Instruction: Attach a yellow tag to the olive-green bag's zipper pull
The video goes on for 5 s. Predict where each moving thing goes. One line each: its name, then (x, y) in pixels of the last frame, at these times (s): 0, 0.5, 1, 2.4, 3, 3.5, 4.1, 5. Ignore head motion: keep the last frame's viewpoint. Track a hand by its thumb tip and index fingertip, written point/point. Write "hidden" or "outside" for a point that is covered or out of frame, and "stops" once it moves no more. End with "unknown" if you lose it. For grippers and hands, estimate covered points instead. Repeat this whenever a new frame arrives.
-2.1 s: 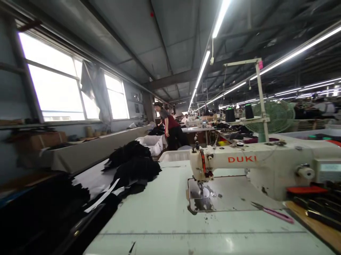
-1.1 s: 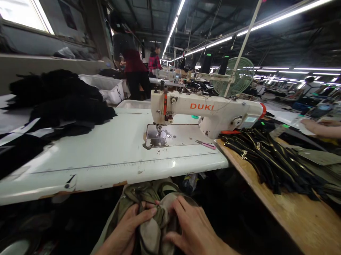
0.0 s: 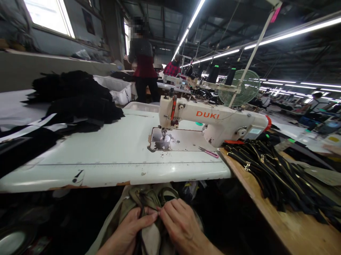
olive-green bag: (148, 220) (146, 223) (141, 227) (145, 225) stops
right hand: (162, 216)/(161, 222) (168, 208)/(167, 208) (168, 202)/(165, 212) (161, 207)/(161, 220) (161, 215)/(159, 223) (164, 210)/(164, 211) (175, 192)/(174, 202) (164, 212)/(162, 211)

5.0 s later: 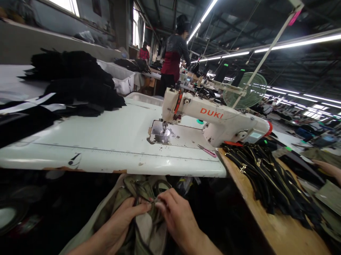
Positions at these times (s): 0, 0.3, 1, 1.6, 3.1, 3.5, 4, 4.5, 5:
olive-green bag: (139, 216) (139, 217) (150, 221) (147, 225) (158, 215) (161, 208) (146, 222) (146, 223) (149, 210)
left hand: (150, 204)/(152, 202) (150, 206)/(150, 206) (160, 229)/(159, 231) (157, 219)/(153, 216) (162, 232)/(180, 221) (166, 220)/(165, 218) (162, 230)/(159, 235) (160, 219)/(157, 223) (163, 211)/(157, 217)
right hand: (159, 203)/(157, 203) (159, 210)/(163, 203) (163, 223)/(161, 245) outside (171, 240)/(169, 249) (174, 232)/(171, 236) (160, 237)/(162, 250) (195, 201)/(193, 216) (191, 186)/(192, 188)

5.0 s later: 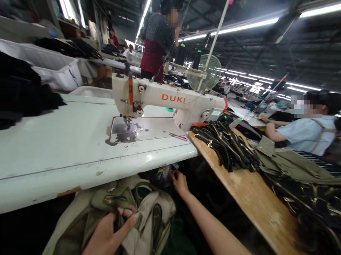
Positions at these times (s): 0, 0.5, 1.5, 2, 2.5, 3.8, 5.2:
olive-green bag: (120, 216) (122, 210) (112, 225) (110, 227) (107, 230) stops
yellow tag: hidden hidden (138, 220) (139, 215) (135, 207) (140, 211) (133, 206)
left hand: (137, 211)/(133, 218) (134, 207)/(134, 211) (135, 209)/(135, 215) (132, 209)/(136, 214) (135, 212)/(135, 214) (131, 210)/(131, 212) (133, 206)/(134, 208)
right hand: (169, 172)/(171, 174) (163, 167)/(165, 170) (140, 213)/(137, 212) (142, 213)/(141, 218) (139, 215)/(131, 214) (148, 203)/(146, 208) (139, 200)/(139, 214)

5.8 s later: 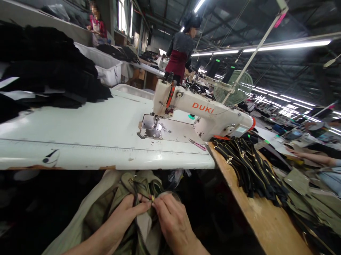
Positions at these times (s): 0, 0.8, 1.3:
right hand: (156, 208)/(152, 208) (154, 209)/(150, 210) (167, 191)/(163, 197)

